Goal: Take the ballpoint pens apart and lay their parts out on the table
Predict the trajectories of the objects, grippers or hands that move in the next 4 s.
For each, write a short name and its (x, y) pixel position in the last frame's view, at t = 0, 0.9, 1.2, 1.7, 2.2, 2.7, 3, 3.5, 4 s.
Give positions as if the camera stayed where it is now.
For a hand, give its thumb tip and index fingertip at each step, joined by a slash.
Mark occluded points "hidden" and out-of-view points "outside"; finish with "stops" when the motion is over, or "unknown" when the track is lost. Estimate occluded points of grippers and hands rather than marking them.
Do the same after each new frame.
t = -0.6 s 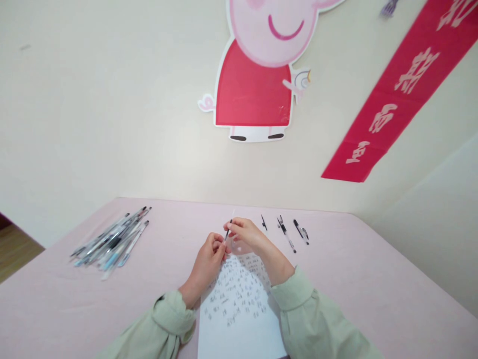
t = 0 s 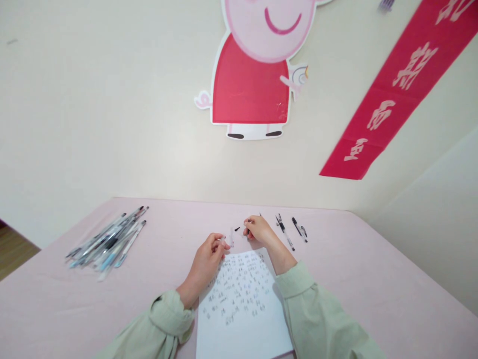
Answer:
black ink refill: (247, 225) hidden hidden hidden (241, 233) (241, 231) hidden hidden hidden
clear pen barrel: (224, 242) (227, 242) (217, 235) (219, 232) (232, 237) (232, 237) (233, 234) hidden hidden
left hand: (225, 243)/(225, 240) (228, 243)/(225, 242) (216, 234)/(213, 232) (218, 236)/(216, 229) (218, 248)/(223, 242) (225, 253)/(232, 241) (218, 252)/(227, 241) stops
right hand: (244, 224)/(243, 226) (236, 231)/(234, 230) (238, 236)/(234, 235) (226, 235)/(222, 236) (249, 229)/(248, 219) (241, 240)/(241, 226) (230, 243)/(235, 231) (233, 233)/(234, 228) (243, 220)/(244, 216)

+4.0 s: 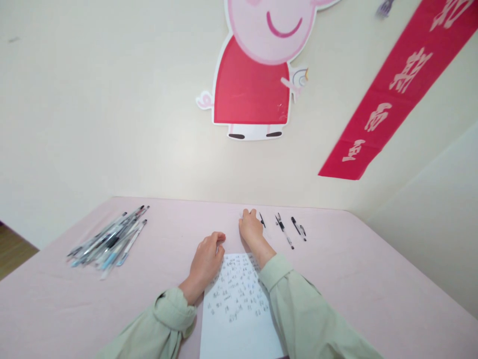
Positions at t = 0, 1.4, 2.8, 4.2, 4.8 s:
left hand: (218, 248)/(224, 239) (132, 237)/(133, 234) (216, 238)/(222, 240) (216, 239)/(218, 236) (212, 235)/(215, 232)
right hand: (243, 219)/(244, 215) (232, 270)/(225, 257) (232, 259)/(229, 260) (232, 254)/(225, 263) (235, 251)/(228, 258)

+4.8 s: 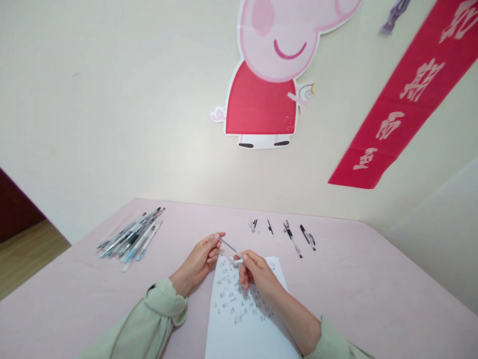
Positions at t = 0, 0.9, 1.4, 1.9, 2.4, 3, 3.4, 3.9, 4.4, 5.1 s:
right hand: (242, 253)/(235, 261) (243, 254)/(245, 264) (247, 248)/(245, 261) stops

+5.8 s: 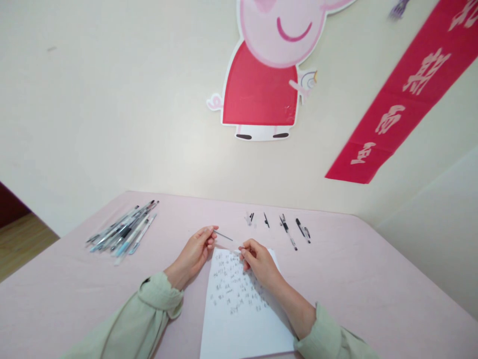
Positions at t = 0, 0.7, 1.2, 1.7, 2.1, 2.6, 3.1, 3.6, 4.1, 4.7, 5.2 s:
clear ballpoint pen barrel: (226, 237) (197, 230) (230, 263) (225, 235) (222, 229) (223, 223) (223, 223) (232, 222) (232, 219) (234, 218) (239, 218)
black ink refill: hidden (237, 227) (220, 233) (220, 213) (222, 218) (221, 218) (221, 218) (229, 217) (229, 217) (231, 216) (234, 216)
small black pen tip: (241, 247) (256, 241) (239, 254) (241, 253) (239, 255) (232, 223) (233, 223) (234, 224) hidden hidden hidden
left hand: (214, 229)/(217, 229) (187, 218)/(190, 222) (229, 234)/(228, 239) (224, 216)/(221, 223) (220, 215)/(216, 216) (215, 214)/(216, 210) (217, 223)/(222, 214) (222, 228)/(229, 221) (224, 219)/(227, 218) (227, 222)/(229, 217) (227, 218)/(231, 216)
right hand: (242, 250)/(242, 253) (257, 241)/(258, 244) (238, 253)/(242, 258) (242, 253)/(240, 257) (241, 259)/(237, 258) (235, 229)/(228, 224) (237, 230)/(230, 223) (237, 231)/(231, 225) (234, 232)/(231, 227) (234, 234)/(232, 229) (241, 232)/(236, 225)

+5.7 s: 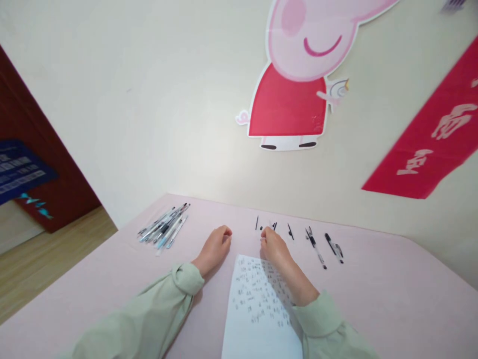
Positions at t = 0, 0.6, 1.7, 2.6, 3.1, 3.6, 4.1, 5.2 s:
white ballpoint pen: (178, 230) (186, 227) (276, 254) (285, 249) (279, 252) stops
left hand: (229, 237)/(232, 236) (185, 232)/(181, 233) (267, 267)/(270, 272) (264, 262)/(264, 263) (264, 258)/(263, 262) (264, 257)/(261, 268) (261, 252)/(259, 266) (262, 251)/(261, 267)
right hand: (268, 241)/(262, 238) (269, 267)/(264, 265) (271, 255)/(267, 258) (285, 248)/(279, 249) (280, 249)/(274, 251) stops

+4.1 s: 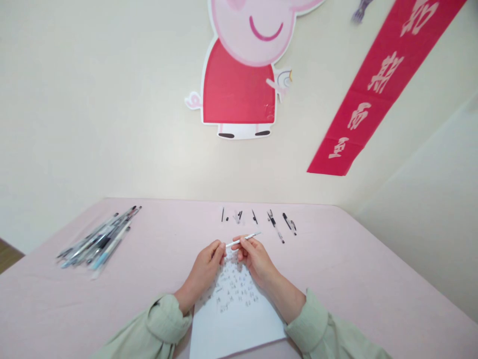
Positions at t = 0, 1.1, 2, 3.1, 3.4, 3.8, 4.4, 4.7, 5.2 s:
white ballpoint pen: (243, 239) (242, 240) (242, 242) (223, 255) (217, 255) (207, 213) (217, 214) stops
thin dark ink refill: hidden hidden (228, 237) (222, 268) (217, 267) hidden hidden hidden hidden
left hand: (225, 244)/(224, 258) (225, 243)/(226, 259) (221, 242)/(223, 245) (230, 249)/(233, 246) (222, 244)/(222, 239) (209, 218)/(211, 210) (218, 220)/(216, 209) (213, 220)/(217, 213) (217, 218)/(217, 213)
right hand: (241, 238)/(235, 240) (242, 238)/(235, 240) (242, 237)/(237, 238) (229, 254)/(226, 247) (236, 246)/(234, 244) (234, 250)/(230, 249) stops

